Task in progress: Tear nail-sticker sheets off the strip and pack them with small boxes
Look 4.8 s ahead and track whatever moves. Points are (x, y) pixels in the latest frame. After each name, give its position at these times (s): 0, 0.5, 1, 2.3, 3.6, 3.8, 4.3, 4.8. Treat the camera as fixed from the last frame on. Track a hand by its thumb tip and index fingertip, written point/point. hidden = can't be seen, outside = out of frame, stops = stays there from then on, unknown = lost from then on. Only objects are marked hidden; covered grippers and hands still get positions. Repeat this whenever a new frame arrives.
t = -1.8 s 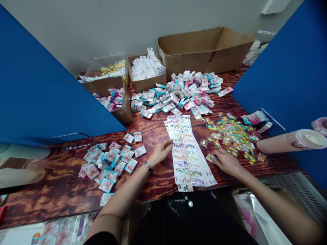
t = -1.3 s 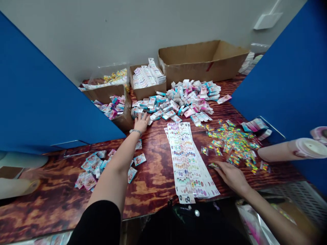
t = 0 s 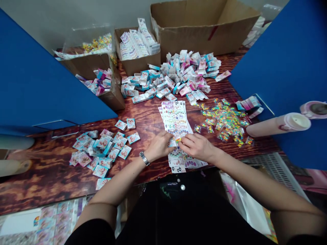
small white and blue printed box: (173, 142) (173, 142) (173, 141) (176, 140) (175, 139) (175, 139) (174, 140) (152, 139)
left hand: (174, 146)/(174, 139) (176, 146)/(175, 138) (179, 144)/(177, 135) (177, 144)/(179, 137) (174, 142)/(171, 127) (174, 143)/(172, 127) (174, 142)/(171, 126) (153, 142)/(151, 127)
right hand: (182, 145)/(180, 145) (180, 146)/(175, 148) (181, 151)/(173, 149) (179, 138)/(181, 131) (177, 142)/(177, 133) (177, 141)/(177, 133) (175, 144)/(176, 131) (176, 138)/(172, 126)

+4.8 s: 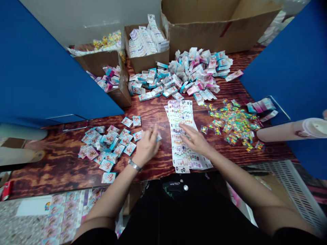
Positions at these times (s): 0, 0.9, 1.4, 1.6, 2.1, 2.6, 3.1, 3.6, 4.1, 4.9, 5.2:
small white and blue printed box: (157, 137) (122, 130) stops
small white and blue printed box: (145, 97) (145, 97) (145, 97) (145, 97) (145, 97) (145, 97) (145, 97) (141, 93) (156, 111) (171, 136) (173, 137)
small white and blue printed box: hidden hidden hidden hidden (156, 92) (156, 92) (156, 92) (156, 92) (163, 108) (170, 116) (170, 116)
small yellow wrapped packet: (204, 130) (204, 130) (204, 130) (204, 130) (204, 130) (203, 128) (202, 128) (204, 131) (203, 131) (182, 131) (180, 132)
nail-sticker sheet: (178, 136) (181, 146) (180, 143) (178, 137) (191, 136) (181, 141) (176, 131) hidden hidden hidden hidden
left hand: (158, 141)/(157, 126) (181, 136)/(183, 135) (182, 142)/(183, 140) (179, 146)/(182, 135) (183, 142)/(183, 136) (181, 143)/(182, 140) (176, 136)/(177, 133) (147, 101)/(146, 94) (156, 114)/(156, 112) (170, 128)/(174, 132) (173, 131)/(175, 130)
right hand: (182, 138)/(178, 126) (188, 161)/(180, 160) (187, 139)/(180, 134) (183, 147)/(176, 143) (194, 139)/(192, 134) (206, 133)/(202, 132) (203, 128)/(203, 127) (205, 132)/(204, 130) (204, 133)/(204, 133) (187, 136)/(179, 137) (185, 137)/(179, 138)

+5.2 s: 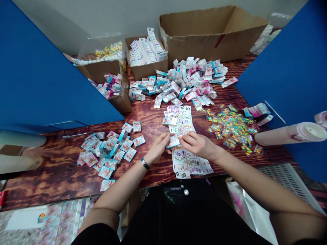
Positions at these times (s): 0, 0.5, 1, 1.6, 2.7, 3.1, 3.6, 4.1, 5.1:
small white and blue printed box: (173, 142) (174, 143) (174, 143) (178, 143) (176, 142) (175, 145) (128, 129) (132, 129) (132, 129)
nail-sticker sheet: hidden hidden hidden hidden hidden hidden (179, 141) (183, 151) (180, 147)
left hand: (173, 136)/(175, 135) (176, 147)/(176, 138) (177, 148)/(176, 138) (176, 149)/(180, 139) (175, 147)/(175, 132) (173, 148)/(174, 132) (144, 140)/(138, 126) (183, 143)/(189, 147) (185, 154)/(187, 151)
right hand: (185, 142)/(179, 143) (183, 145)/(178, 145) (184, 149)/(176, 146) (181, 145)/(181, 136) (181, 144)/(176, 140) (178, 155)/(172, 143) (188, 139)/(186, 128) (193, 158)/(185, 155) (185, 150)/(180, 142)

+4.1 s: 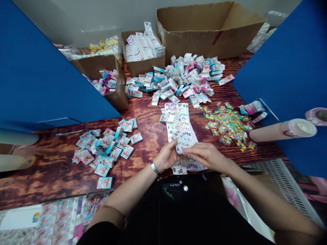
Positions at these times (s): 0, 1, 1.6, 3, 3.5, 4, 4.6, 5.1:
small white and blue printed box: (167, 118) (167, 118) (167, 118) (175, 137) (174, 144) (177, 144) stops
small yellow wrapped packet: hidden hidden (210, 134) (198, 135) (185, 139) (184, 138) (181, 140) hidden
left hand: (180, 140)/(186, 144) (182, 151)/(184, 148) (182, 148)/(183, 143) (171, 135)/(174, 137) (172, 138)/(175, 142) (176, 139)/(178, 139) (178, 150)/(178, 139) (178, 148)/(178, 136)
right hand: (190, 154)/(182, 152) (182, 146)/(177, 139) (212, 137)/(211, 135) (200, 137)/(198, 135) (189, 145)/(183, 147) (188, 143)/(182, 146) (185, 144)/(182, 146) (185, 151)/(176, 147)

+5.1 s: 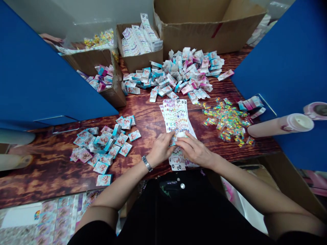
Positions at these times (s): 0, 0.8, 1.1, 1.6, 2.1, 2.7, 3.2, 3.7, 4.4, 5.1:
small white and blue printed box: (176, 140) (177, 139) (176, 140) (176, 140) (175, 138) (176, 138) (171, 142) (134, 130) (125, 135) (125, 135)
nail-sticker sheet: hidden hidden hidden hidden hidden hidden hidden (174, 135) (180, 143) (175, 142)
left hand: (176, 145)/(176, 133) (174, 145)/(180, 136) (175, 145)/(178, 132) (175, 145)/(175, 129) (174, 142)/(173, 127) (176, 143)/(173, 127) (172, 144)/(170, 128) (145, 138)/(139, 126) (178, 136)/(181, 136) (180, 145)/(182, 142)
right hand: (183, 148)/(174, 144) (181, 141)/(182, 131) (180, 138)/(178, 134) (179, 139)/(177, 135) (181, 140)/(178, 133) (181, 142)/(180, 134) (176, 145)/(171, 135) (183, 134)/(180, 123) (189, 141)/(183, 137) (181, 143)/(177, 136)

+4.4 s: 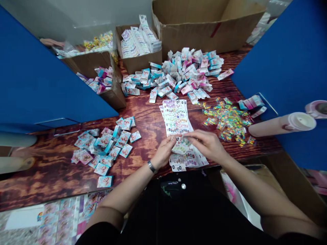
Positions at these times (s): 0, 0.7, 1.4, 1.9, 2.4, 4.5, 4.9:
small white and blue printed box: (153, 95) (153, 95) (153, 95) (153, 95) (153, 95) hidden (166, 141)
small yellow wrapped packet: hidden hidden (202, 131) (205, 130) (200, 130) (169, 138) hidden
nail-sticker sheet: (179, 144) (175, 142) (178, 145) (176, 146) (162, 128) hidden hidden
left hand: (178, 137)/(181, 137) (179, 146)/(182, 143) (181, 147)/(183, 144) (180, 148)/(181, 145) (166, 129)/(168, 126) unknown
right hand: (188, 141)/(182, 138) (181, 143)/(176, 137) (205, 131)/(203, 131) (207, 130)/(207, 129) (202, 132)/(203, 129) (173, 140)/(173, 143) (172, 143)/(168, 145)

